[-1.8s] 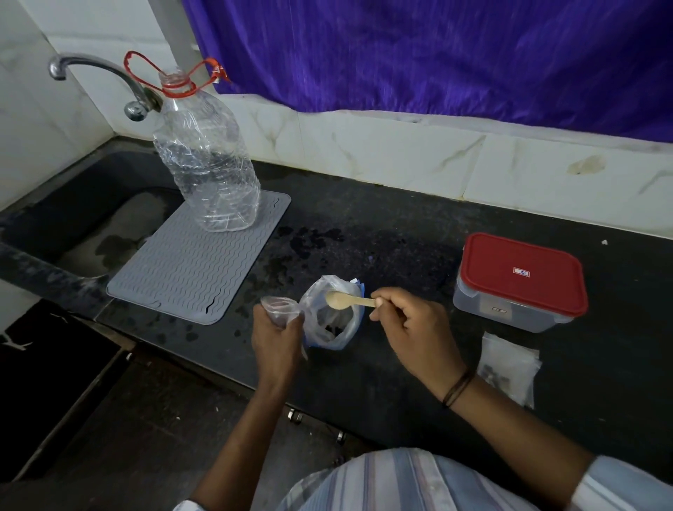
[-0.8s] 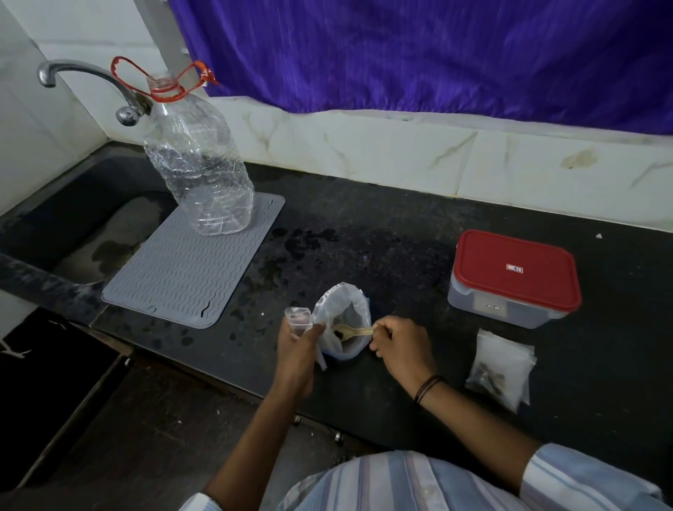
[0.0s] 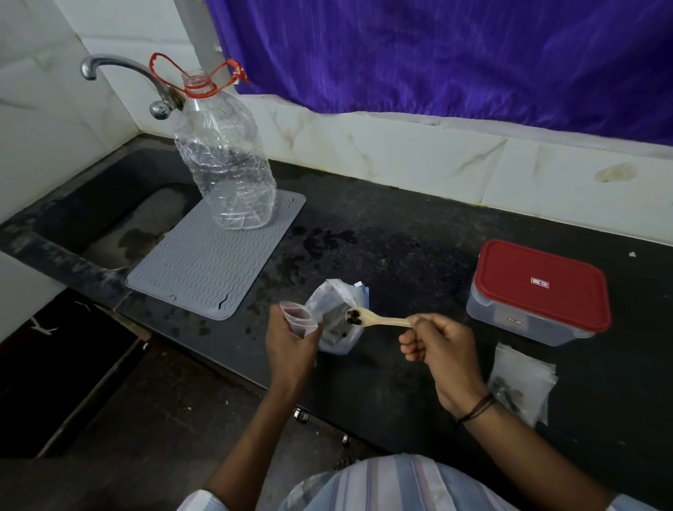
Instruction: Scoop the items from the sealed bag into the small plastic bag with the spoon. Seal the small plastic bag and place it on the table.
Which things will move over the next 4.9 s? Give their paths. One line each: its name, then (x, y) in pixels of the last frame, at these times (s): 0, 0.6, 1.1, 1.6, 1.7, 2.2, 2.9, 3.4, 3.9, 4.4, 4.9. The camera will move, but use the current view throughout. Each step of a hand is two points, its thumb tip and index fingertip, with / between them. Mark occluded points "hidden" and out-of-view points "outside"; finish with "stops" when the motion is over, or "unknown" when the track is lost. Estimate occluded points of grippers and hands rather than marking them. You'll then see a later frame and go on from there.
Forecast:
wooden spoon: (381, 320) (344, 321) (347, 306) (349, 316) (350, 317) (352, 326) stops
small clear plastic bag: (299, 318) (331, 317) (298, 318) (335, 303) (349, 300) (435, 300) (475, 316) (519, 354) (535, 392) stops
left hand: (320, 322)/(303, 315) (351, 319)/(331, 314) (322, 319)/(297, 310) (360, 311)/(324, 293) (372, 307)/(338, 287) (438, 336)/(405, 283) (446, 288)/(457, 313) (488, 331)/(493, 348) (516, 352)/(511, 366) (517, 353)/(503, 360) (493, 344)/(490, 349)
right hand: (415, 323)/(404, 322) (360, 329)/(348, 322) (363, 307)/(358, 303) (346, 321)/(356, 301) (354, 318)/(362, 305) (467, 289)/(457, 290) (488, 306)/(481, 312) (543, 344)/(527, 349) (553, 375)/(543, 386) (541, 373)/(550, 378) (537, 352)/(545, 351)

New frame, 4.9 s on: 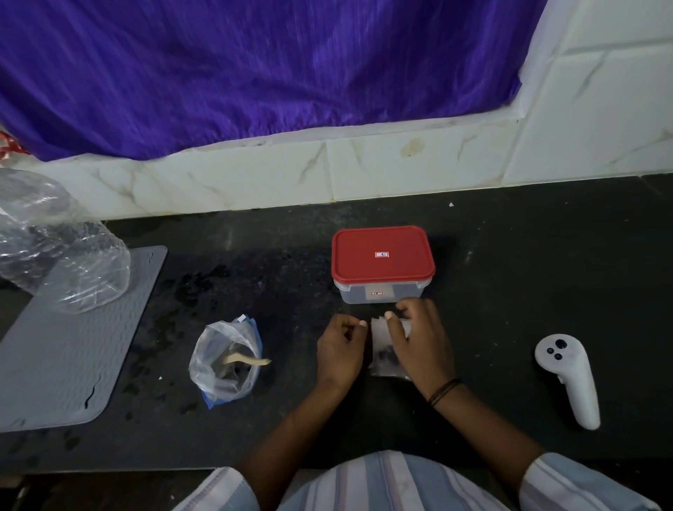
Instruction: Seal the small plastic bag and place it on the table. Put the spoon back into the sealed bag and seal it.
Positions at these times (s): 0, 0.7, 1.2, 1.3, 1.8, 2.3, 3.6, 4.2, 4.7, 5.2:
wooden spoon: (245, 359) (257, 359) (255, 329) (268, 317) (320, 382) (338, 376) (323, 321) (318, 317) (322, 308) (319, 326)
large clear bag with blue zipper: (226, 361) (221, 354) (225, 340) (230, 335) (259, 328) (271, 347) (263, 366) (267, 357) (272, 368) (266, 381)
small clear plastic bag: (387, 348) (313, 361) stops
left hand: (360, 321)/(360, 327) (215, 368)/(214, 370) (225, 378)/(223, 362) (223, 371)/(217, 349) (233, 356)/(224, 336) (215, 367)/(237, 351) (238, 364)/(207, 382) (245, 363)/(229, 364) (243, 347)/(250, 356) (246, 346)/(247, 347)
right hand: (390, 315)/(396, 310) (258, 378)/(248, 345) (252, 320)/(245, 318) (265, 301)/(258, 300) (277, 339)/(280, 334) (297, 344)/(297, 323) (285, 340)/(281, 339) (298, 333)/(282, 335) (278, 320)/(276, 325) (274, 352)/(281, 345)

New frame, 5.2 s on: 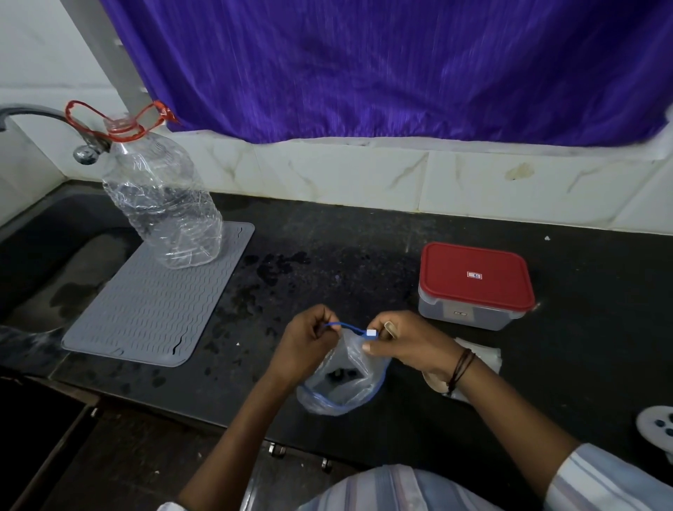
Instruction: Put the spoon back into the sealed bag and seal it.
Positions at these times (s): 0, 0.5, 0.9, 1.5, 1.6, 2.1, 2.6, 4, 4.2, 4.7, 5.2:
wooden spoon: (394, 332) (414, 359) (404, 312) (432, 321) (430, 338) (438, 345) (444, 350) (449, 397) (426, 379) (371, 335) (419, 351)
large clear bag with blue zipper: (343, 373) (347, 374) (354, 354) (357, 342) (352, 348) (351, 391) (360, 378) (365, 349) (355, 348) (334, 382) (330, 375)
left hand: (333, 334)/(336, 336) (349, 340)/(348, 356) (348, 351)/(355, 352) (308, 327)/(315, 326) (308, 323)/(311, 323) (334, 326)/(336, 320) (325, 330)/(314, 319) (320, 374)/(323, 371) (317, 344)/(324, 347) (297, 299)/(302, 311) (296, 304)/(294, 315)
right hand: (361, 347)/(367, 342) (363, 340)/(367, 335) (386, 312)/(386, 312) (411, 343)/(401, 340) (407, 365)/(399, 359) (362, 335)/(375, 329) (395, 326)/(386, 308) (332, 434)/(353, 390) (349, 384)/(352, 371) (354, 326)/(370, 338) (336, 349)/(352, 343)

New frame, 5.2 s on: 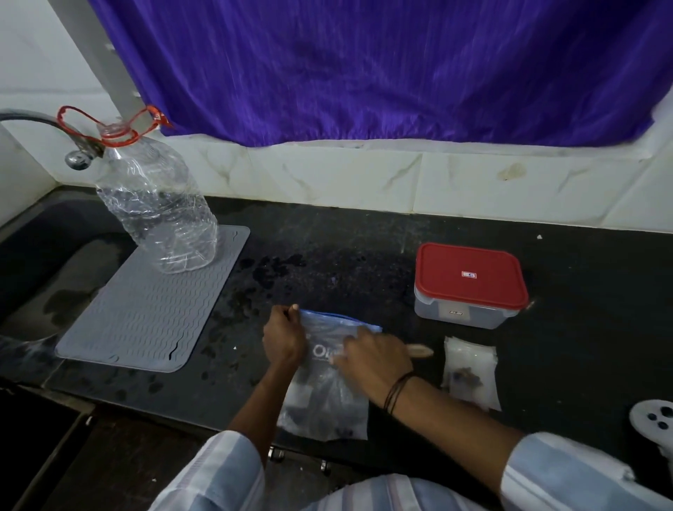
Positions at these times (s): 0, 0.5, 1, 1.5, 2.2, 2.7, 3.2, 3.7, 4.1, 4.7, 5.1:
wooden spoon: (415, 351) (416, 373) (426, 365) (437, 376) (374, 312) (392, 367) (389, 366) (393, 369) (411, 370) (414, 371) (416, 361)
large clear bag with blue zipper: (327, 377) (331, 364) (333, 366) (332, 366) (331, 377) (325, 375) (324, 379) (331, 376) (351, 375) (339, 377) (330, 370)
left hand: (292, 307)/(291, 318) (349, 367)/(348, 342) (362, 425)/(342, 362) (363, 418)/(346, 344) (352, 321)/(355, 318) (354, 295)/(360, 299) (365, 302)/(362, 309) (344, 307)/(333, 316) (309, 307)/(298, 320) (299, 299)/(300, 310) (299, 299)/(298, 306)
right hand: (333, 351)/(348, 345) (341, 384)/(352, 329) (339, 403)/(354, 330) (356, 371)/(369, 328) (364, 316)/(373, 314) (359, 306)/(363, 302) (359, 305)/(361, 310) (368, 309)/(369, 311) (392, 303)/(394, 311) (388, 307)/(391, 303) (347, 330)/(352, 312)

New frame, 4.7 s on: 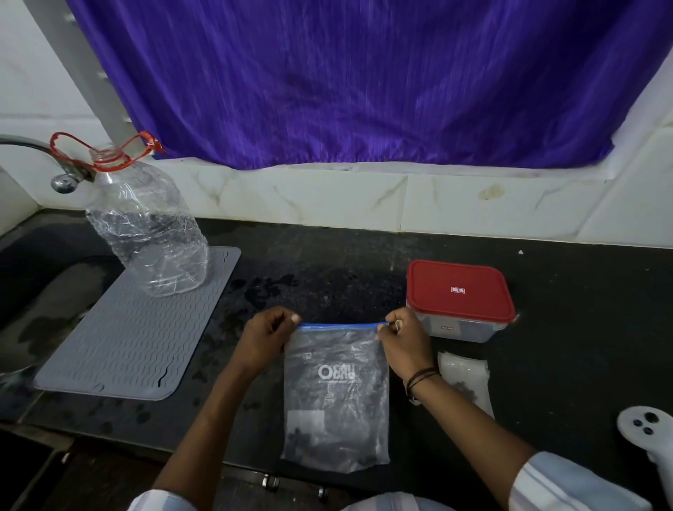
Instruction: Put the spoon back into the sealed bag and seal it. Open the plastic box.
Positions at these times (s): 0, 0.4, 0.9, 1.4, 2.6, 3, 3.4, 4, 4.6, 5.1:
wooden spoon: (410, 388) (406, 381) (405, 389) (339, 346) (447, 350) stops
large clear bag with blue zipper: (336, 396) (326, 389) (329, 383) stops
red plastic box lid: (460, 291) (460, 291) (460, 291) (460, 291) (459, 290) (460, 289) (461, 287) (487, 247) (548, 316) (556, 316)
left hand: (294, 318)/(295, 330) (293, 319)/(292, 326) (341, 381)/(334, 355) (339, 381)/(331, 342) (410, 306)/(409, 292) (415, 306)/(415, 290) (419, 302)/(419, 289) (423, 302)/(413, 295) (421, 302)/(413, 295) (414, 312)/(404, 308)
right hand: (382, 324)/(385, 320) (343, 349)/(347, 330) (321, 422)/(341, 352) (332, 356)/(337, 355) (463, 316)/(475, 296) (474, 317)/(475, 320) (453, 324)/(463, 312) (499, 281)/(505, 283) (584, 320)/(589, 322) (550, 328)/(550, 332)

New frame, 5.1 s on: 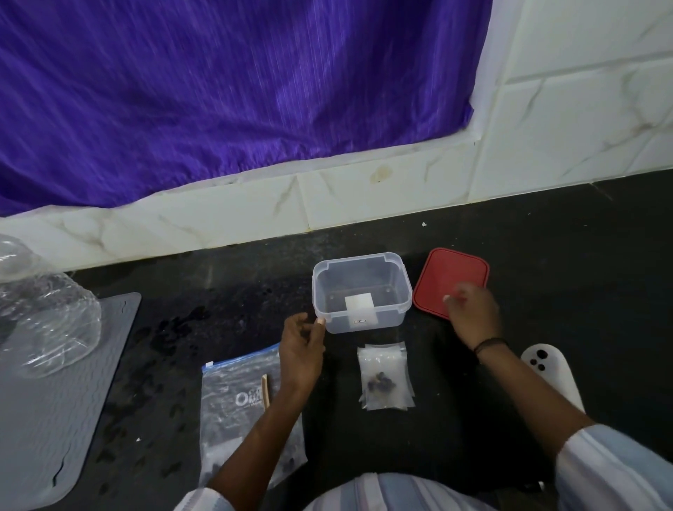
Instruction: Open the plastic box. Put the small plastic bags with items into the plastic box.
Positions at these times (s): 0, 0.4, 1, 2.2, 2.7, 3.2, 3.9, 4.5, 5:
small clear plastic bag: (385, 376) (382, 377) (384, 375) (396, 303) (375, 283) (365, 300) (364, 297) (370, 297) (370, 297)
small clear plastic bag: hidden hidden hidden (342, 312) (349, 283) (357, 303) (356, 301) (339, 300) (339, 300)
left hand: (319, 318)/(311, 316) (356, 366)/(356, 364) (361, 373)/(363, 363) (318, 301)/(314, 285) (336, 284)/(340, 264) (344, 289)/(342, 287) (346, 276)/(348, 276) (357, 381)/(359, 370) (361, 379)/(365, 382)
right hand: (449, 296)/(450, 299) (391, 367)/(402, 376) (402, 368)/(402, 369) (415, 295)/(409, 291) (385, 278)/(375, 273) (374, 288)/(377, 286) (367, 275)/(364, 275) (391, 385)/(406, 391) (399, 387)/(405, 390)

